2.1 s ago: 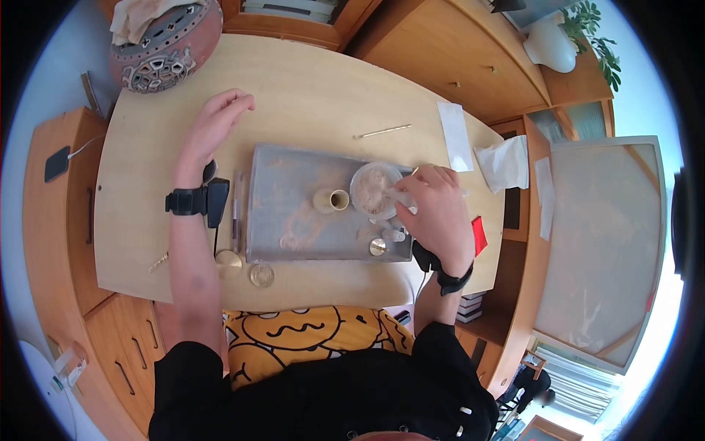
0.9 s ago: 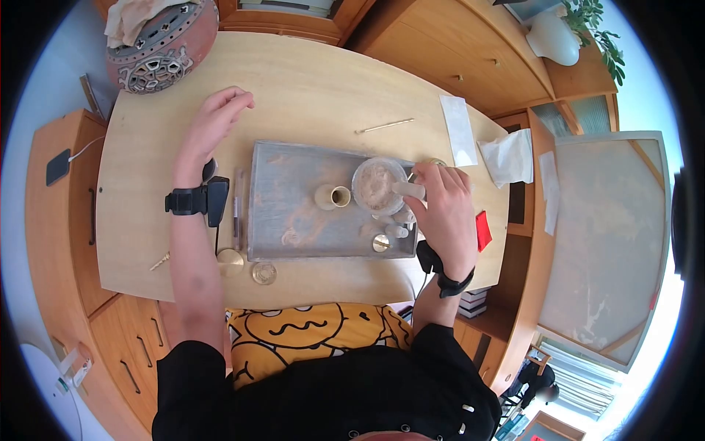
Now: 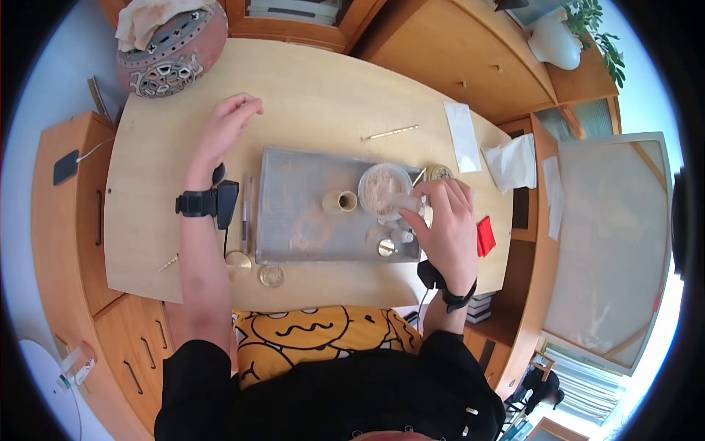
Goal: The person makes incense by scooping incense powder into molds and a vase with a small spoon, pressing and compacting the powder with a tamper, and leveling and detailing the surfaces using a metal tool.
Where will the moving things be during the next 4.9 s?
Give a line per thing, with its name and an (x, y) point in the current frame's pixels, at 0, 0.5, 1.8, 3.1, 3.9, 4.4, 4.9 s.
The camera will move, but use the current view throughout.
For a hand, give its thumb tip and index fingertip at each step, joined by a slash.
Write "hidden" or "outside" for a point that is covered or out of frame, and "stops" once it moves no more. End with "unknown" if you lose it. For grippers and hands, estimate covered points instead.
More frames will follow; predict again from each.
small clear powder vial: (405, 202) (427, 207) (423, 194) (406, 200) (404, 195) (430, 200) (470, 212)
right hand: (411, 213)/(423, 195) (427, 214)/(442, 194) (416, 202)/(432, 184) (405, 204)/(427, 190) (408, 206)/(424, 190) (433, 212)/(448, 187) (474, 221)/(481, 206)

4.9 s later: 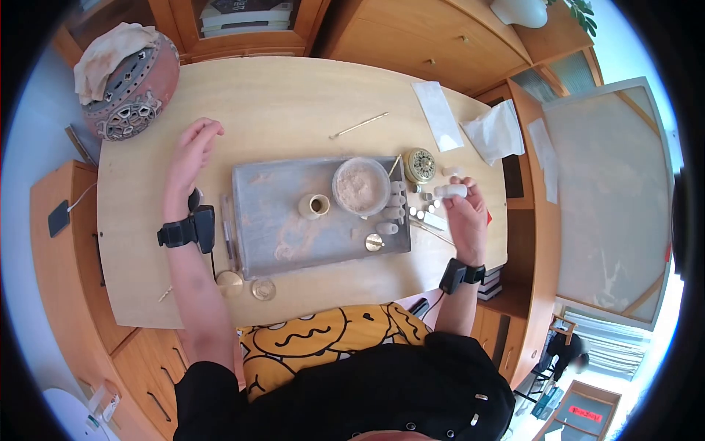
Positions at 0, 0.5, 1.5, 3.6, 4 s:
small clear powder vial: (452, 192) (493, 210) (390, 179) (453, 182) (454, 181)
right hand: (457, 201)/(462, 183) (501, 217)/(494, 191) (383, 194)/(406, 175) (448, 187)/(465, 175) (448, 191)/(467, 176)

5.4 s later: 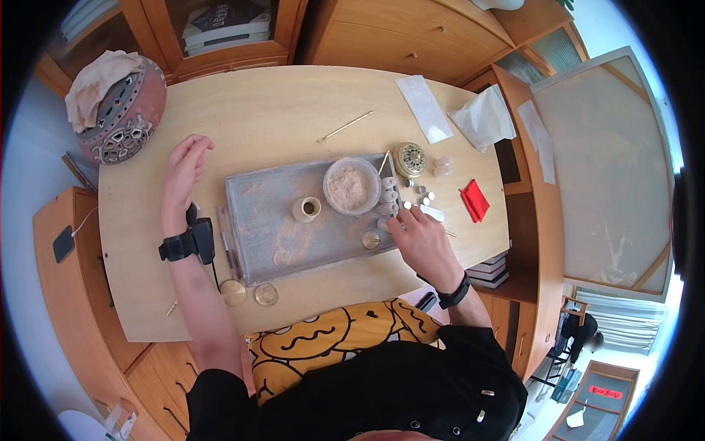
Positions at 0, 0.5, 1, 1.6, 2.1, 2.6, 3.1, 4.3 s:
small clear powder vial: (386, 224) (388, 224) (393, 208) (384, 162) (369, 177) (371, 184) (374, 185) (378, 184)
right hand: (402, 236)/(397, 228) (407, 232)/(402, 226) (401, 220)/(403, 199) (383, 176)/(370, 157) (364, 190)/(378, 156) (366, 194)/(389, 162) (365, 195)/(390, 164) (372, 190)/(398, 171)

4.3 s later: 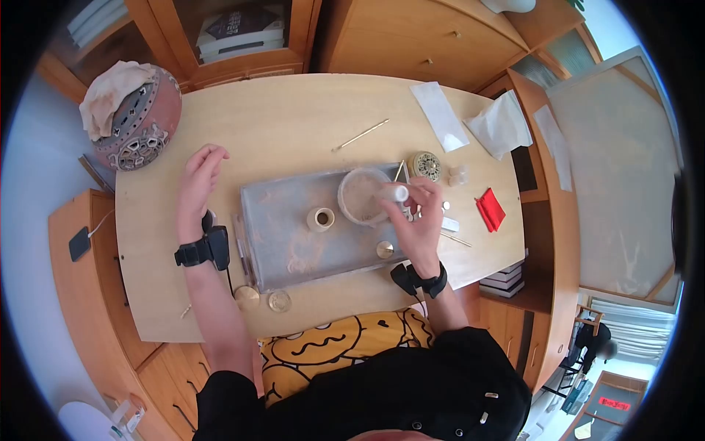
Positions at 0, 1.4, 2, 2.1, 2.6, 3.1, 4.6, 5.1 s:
small clear powder vial: (392, 193) (393, 188) (394, 199) (382, 193) (384, 188) (379, 194) (464, 188) (461, 189)
right hand: (385, 201)/(411, 181) (384, 199)/(406, 185) (386, 207)/(409, 194) (380, 206)/(401, 192) (382, 200)/(402, 190) (378, 206)/(401, 198) (470, 195)/(477, 183) (464, 195)/(475, 183)

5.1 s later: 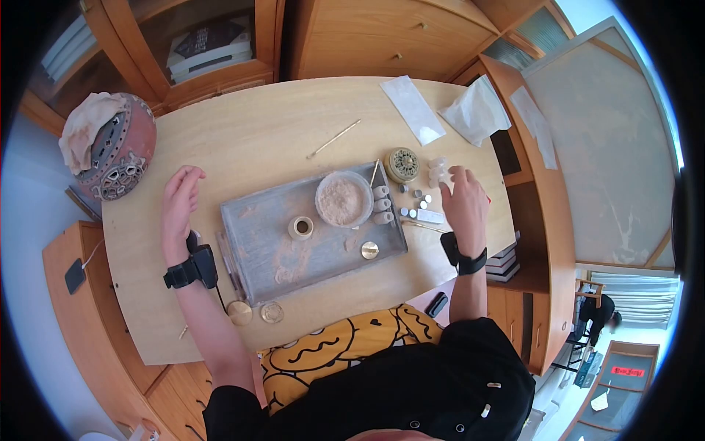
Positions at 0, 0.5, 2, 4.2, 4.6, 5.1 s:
small clear powder vial: (383, 218) (383, 218) (374, 212) (360, 189) (367, 196) (364, 202)
right hand: (442, 186)/(451, 173) (395, 225)/(394, 213) (386, 221)/(393, 213) (355, 206)/(363, 174) (353, 211)/(366, 174) (354, 210)/(367, 181)

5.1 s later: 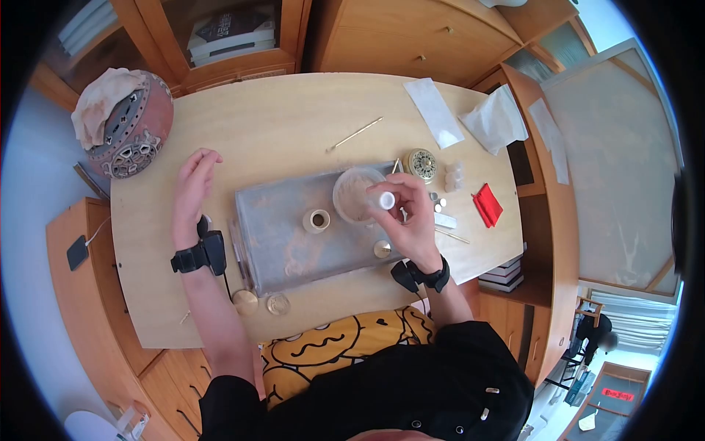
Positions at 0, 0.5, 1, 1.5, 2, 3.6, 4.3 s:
small clear powder vial: (381, 201) (389, 195) (396, 193) (395, 194) (392, 183) (388, 189) (380, 190)
right hand: (373, 208)/(388, 180) (373, 199)/(392, 178) (383, 196)/(404, 180) (379, 197)/(402, 185) (381, 197)/(404, 180) (378, 194)/(401, 187) (377, 198)/(398, 189)

